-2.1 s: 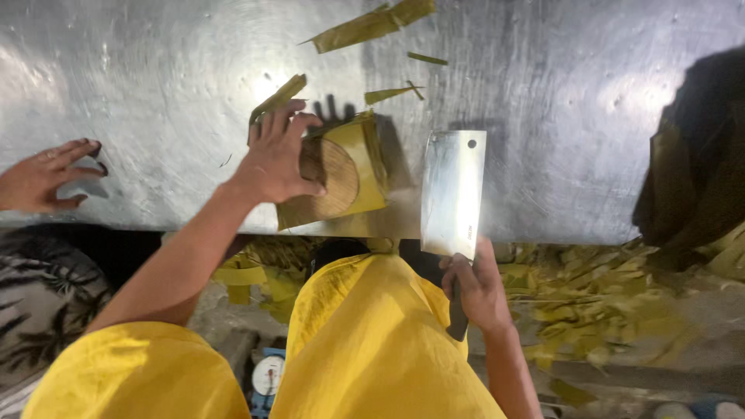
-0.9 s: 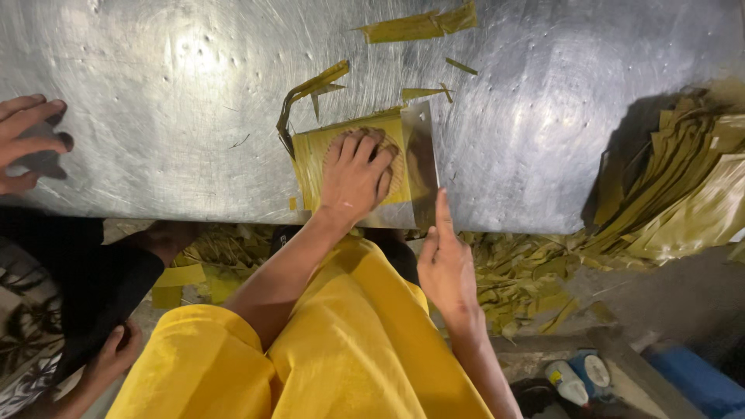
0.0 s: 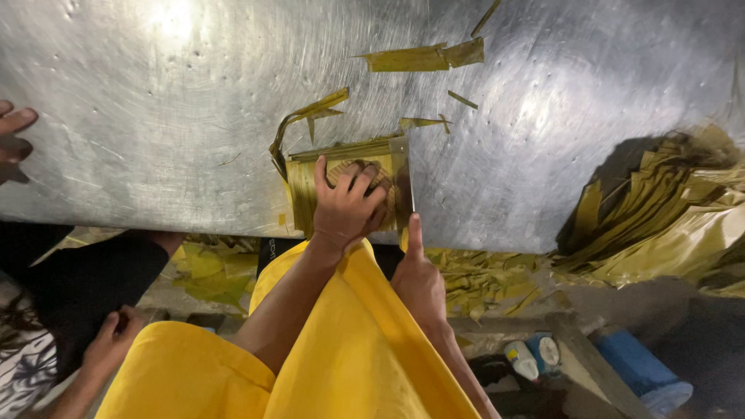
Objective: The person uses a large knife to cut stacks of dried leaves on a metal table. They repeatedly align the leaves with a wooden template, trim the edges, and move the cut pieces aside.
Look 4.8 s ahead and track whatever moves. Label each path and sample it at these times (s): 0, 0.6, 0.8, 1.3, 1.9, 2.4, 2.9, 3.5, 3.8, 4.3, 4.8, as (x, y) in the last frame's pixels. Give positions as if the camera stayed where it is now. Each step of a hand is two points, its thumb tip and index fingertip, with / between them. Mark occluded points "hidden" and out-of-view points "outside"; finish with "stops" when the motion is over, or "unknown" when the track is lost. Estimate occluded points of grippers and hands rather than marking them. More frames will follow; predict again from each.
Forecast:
steel cleaver: (403, 186) (390, 183) (398, 186) (395, 177) (382, 184) (377, 204) (374, 190) (446, 272) (378, 196) (449, 286) (397, 272)
round wooden template: (359, 193) (356, 201) (360, 211) (359, 205) (354, 215) (352, 231) (353, 225) (342, 217) (343, 213) (350, 213) (352, 211)
small thick stack of leaves: (346, 186) (342, 191) (346, 202) (344, 201) (342, 210) (340, 226) (345, 217) (338, 214) (339, 211) (344, 208) (344, 203)
bunch of leaf strip trimmings: hidden (411, 196) (411, 196) (411, 196) (411, 196) (411, 196) (411, 196) (426, 274) hidden hidden hidden
left hand: (385, 205)/(381, 190) (382, 209)/(378, 197) (383, 218)/(383, 206) (380, 208)/(382, 195) (374, 222)/(376, 210) (374, 230)/(377, 220) (370, 229)/(371, 220) (351, 217)/(353, 205) (351, 215)/(354, 201) (359, 214)/(364, 203) (368, 213)/(380, 205)
right hand: (400, 278)/(422, 226) (392, 266)/(403, 223) (387, 252)/(404, 211) (392, 251)/(403, 220) (381, 262)/(391, 232) (375, 270)/(384, 236) (373, 257)/(381, 222) (420, 306)/(449, 289) (378, 263)/(387, 229) (420, 305)/(452, 308) (359, 325)/(385, 308)

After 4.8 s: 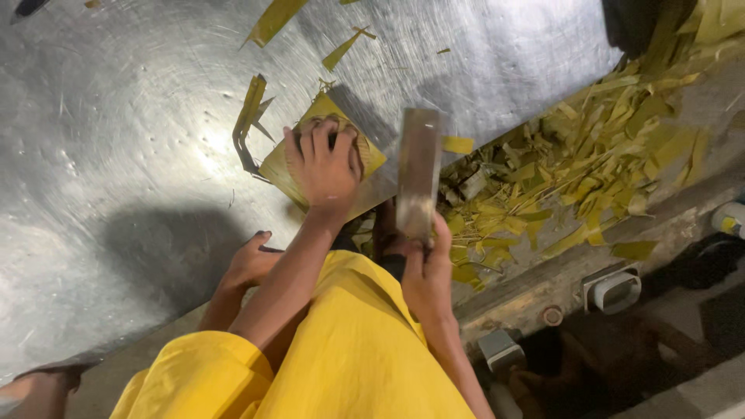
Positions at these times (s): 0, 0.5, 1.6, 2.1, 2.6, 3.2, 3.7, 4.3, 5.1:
steel cleaver: (418, 175) (377, 174) (367, 117) (369, 134) (419, 148) (390, 96) (333, 94) (339, 108) (319, 105)
round wooden template: (335, 152) (331, 145) (330, 144) (334, 150) (331, 140) (324, 144) (324, 137) (318, 143) (316, 138)
small thick stack of leaves: (324, 151) (315, 145) (321, 134) (322, 137) (317, 133) (305, 147) (311, 151) (300, 146) (296, 143)
left hand: (353, 145)/(351, 130) (346, 141)/(343, 131) (345, 132)/(341, 137) (347, 134)/(346, 134) (345, 138)/(349, 131) (352, 140)/(351, 131) (355, 136)/(348, 133) (341, 128)/(337, 123) (340, 127)/(333, 120)
right hand: (419, 242)/(430, 213) (376, 249)/(399, 203) (360, 205)/(380, 151) (351, 208)/(378, 165) (396, 210)/(431, 178) (446, 143)/(440, 132) (401, 100)/(386, 84) (402, 98)/(389, 86) (375, 97)/(360, 86)

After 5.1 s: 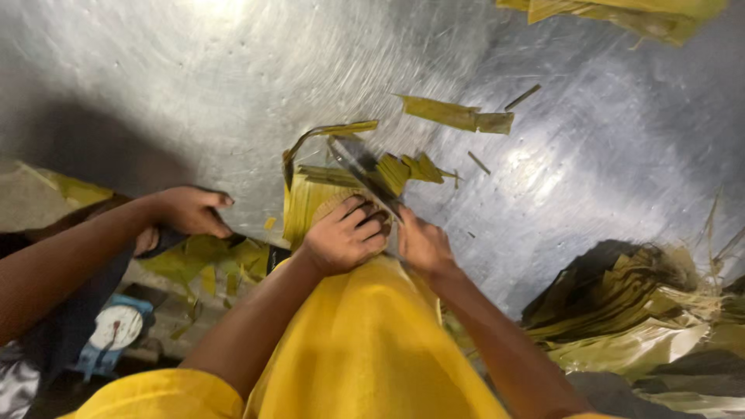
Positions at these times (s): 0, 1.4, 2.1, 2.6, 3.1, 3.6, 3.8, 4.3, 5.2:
steel cleaver: (362, 172) (430, 182) (398, 244) (388, 248) (450, 242) (393, 218) (360, 225) (343, 221) (336, 159)
round wooden template: (352, 225) (351, 220) (359, 225) (351, 227) (302, 210) (297, 225) (289, 220) (290, 210) (282, 175)
small thick stack of leaves: (334, 207) (340, 216) (352, 220) (353, 225) (321, 208) (312, 214) (299, 209) (298, 196) (287, 161)
long bent leaf strip: (322, 130) (322, 130) (322, 130) (338, 87) hidden hidden hidden hidden hidden
bunch of leaf corner offcuts: (407, 170) (435, 98) (424, 99) stops
left hand: (374, 242)/(376, 233) (373, 236)/(379, 229) (347, 222)/(387, 210) (349, 237)/(382, 205) (325, 218)/(300, 161) (292, 219)/(285, 200) (287, 218)/(241, 201) (321, 210)/(322, 205) (314, 180)/(315, 178)
right hand: (399, 222)/(398, 199) (438, 237)/(441, 223) (408, 281)/(404, 278) (398, 287)/(394, 288) (441, 282)/(434, 283) (394, 274)/(392, 262) (364, 285)/(370, 265) (341, 280)/(350, 260) (334, 230)/(342, 220)

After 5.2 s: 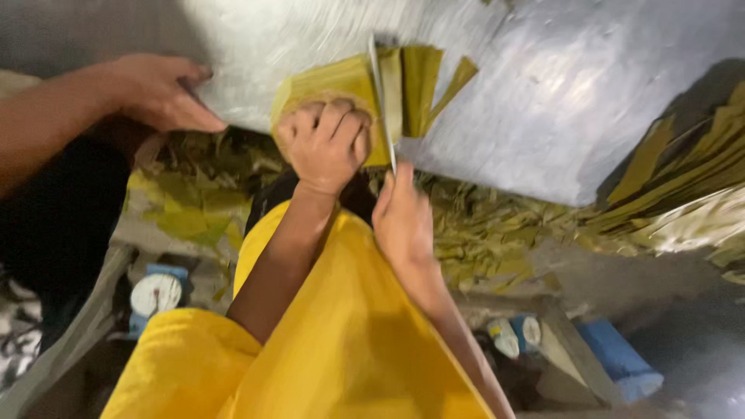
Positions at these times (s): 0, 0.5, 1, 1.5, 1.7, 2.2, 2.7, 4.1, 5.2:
steel cleaver: (382, 102) (381, 113) (382, 131) (377, 120) (376, 127) (419, 142) (424, 239) (415, 169) (397, 171)
round wooden template: (326, 128) (331, 144) (330, 158) (326, 161) (327, 152) (334, 171) (329, 172) (356, 182) (356, 180)
small thick stack of leaves: (329, 109) (333, 129) (333, 141) (331, 145) (334, 138) (346, 159) (342, 160) (369, 163) (369, 161)
bunch of leaf strip trimmings: (419, 91) (419, 91) (419, 91) (419, 91) (419, 91) (444, 149) hidden hidden hidden
left hand: (362, 129)/(364, 126) (365, 143)/(366, 144) (363, 146)/(364, 147) (358, 148)/(357, 152) (356, 145)/(355, 151) (364, 150)/(364, 156) (353, 163)/(359, 163) (383, 165)/(376, 171) (383, 165)/(382, 171)
right hand: (388, 186)/(396, 175) (391, 192)/(400, 178) (388, 195)/(396, 178) (394, 204)/(408, 161) (385, 224)/(399, 178) (395, 209)/(424, 175) (388, 293)/(410, 270) (385, 228)/(417, 207) (356, 215)/(378, 195)

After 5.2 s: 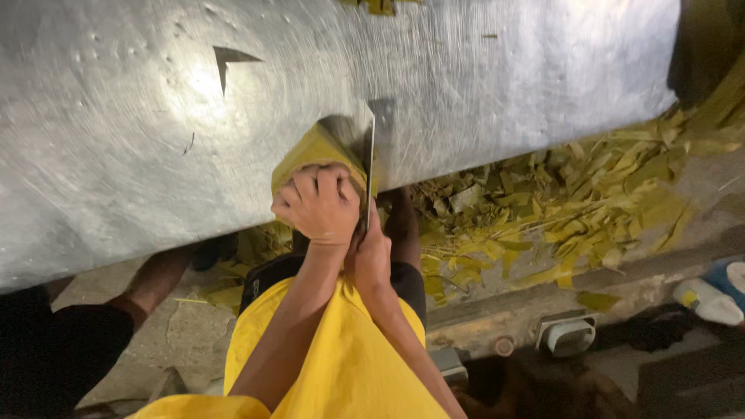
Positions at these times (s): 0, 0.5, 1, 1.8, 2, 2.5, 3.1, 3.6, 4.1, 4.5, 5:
steel cleaver: (370, 169) (442, 129) (347, 121) (380, 123) (373, 120) (350, 118) (333, 121) (328, 116) (365, 32) (437, 106) (396, 154)
round wooden template: (318, 196) (324, 195) (316, 171) (330, 167) (327, 165) (338, 173) (328, 177) (326, 180) (322, 185) (313, 181) (293, 178)
small thick stack of leaves: (319, 175) (323, 177) (316, 163) (325, 153) (322, 150) (331, 161) (317, 166) (314, 168) (315, 174) (313, 167) (300, 172)
bunch of leaf corner offcuts: hidden hidden hidden hidden hidden (314, 110) (303, 78) (304, 69) outside hidden hidden
left hand: (334, 170)/(336, 176) (339, 176)/(334, 174) (327, 158)/(314, 146) (328, 149)/(317, 136) (326, 149)/(319, 135) (333, 151)/(328, 145) (319, 152)/(314, 146) (322, 159)/(314, 149) (323, 160)/(314, 152) (338, 172)/(320, 161) (304, 183)/(322, 119)
right hand: (358, 225)/(368, 198) (447, 200)/(442, 207) (384, 154)/(383, 135) (386, 146)/(384, 127) (386, 146)/(390, 127) (372, 136)/(369, 118) (358, 131)/(348, 116) (367, 125)/(361, 115) (380, 86)/(369, 62) (486, 135)/(491, 118) (430, 181)/(431, 170)

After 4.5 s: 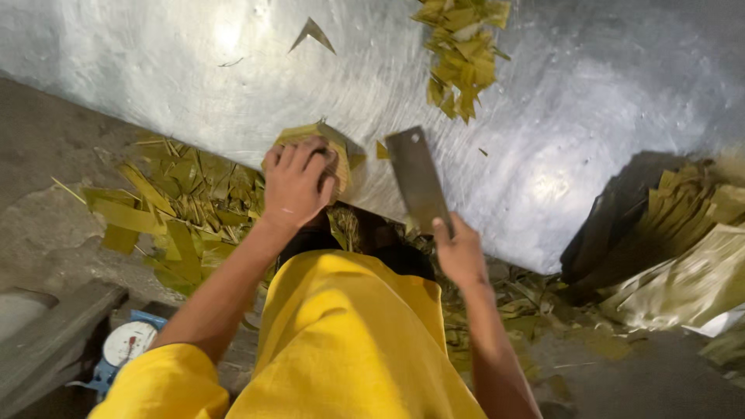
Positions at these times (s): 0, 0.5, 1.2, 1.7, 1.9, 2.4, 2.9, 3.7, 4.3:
steel cleaver: (418, 180) (370, 193) (372, 214) (431, 205) (481, 198) (506, 180) (505, 153) stops
round wooden template: (305, 168) (288, 152) (307, 195) (233, 62) outside outside outside outside outside
small thick stack of leaves: (311, 158) (301, 157) (311, 177) (242, 48) outside outside outside stops
left hand: (331, 175)/(325, 159) (300, 165)/(346, 134) (303, 194)/(345, 170) (233, 44)/(188, 11) outside outside outside outside outside
right hand: (438, 220)/(446, 213) (382, 226)/(386, 219) (389, 247)/(392, 247) (426, 234)/(420, 240) (461, 226)/(459, 226) (452, 219)/(468, 195) (483, 206)/(498, 213) outside outside

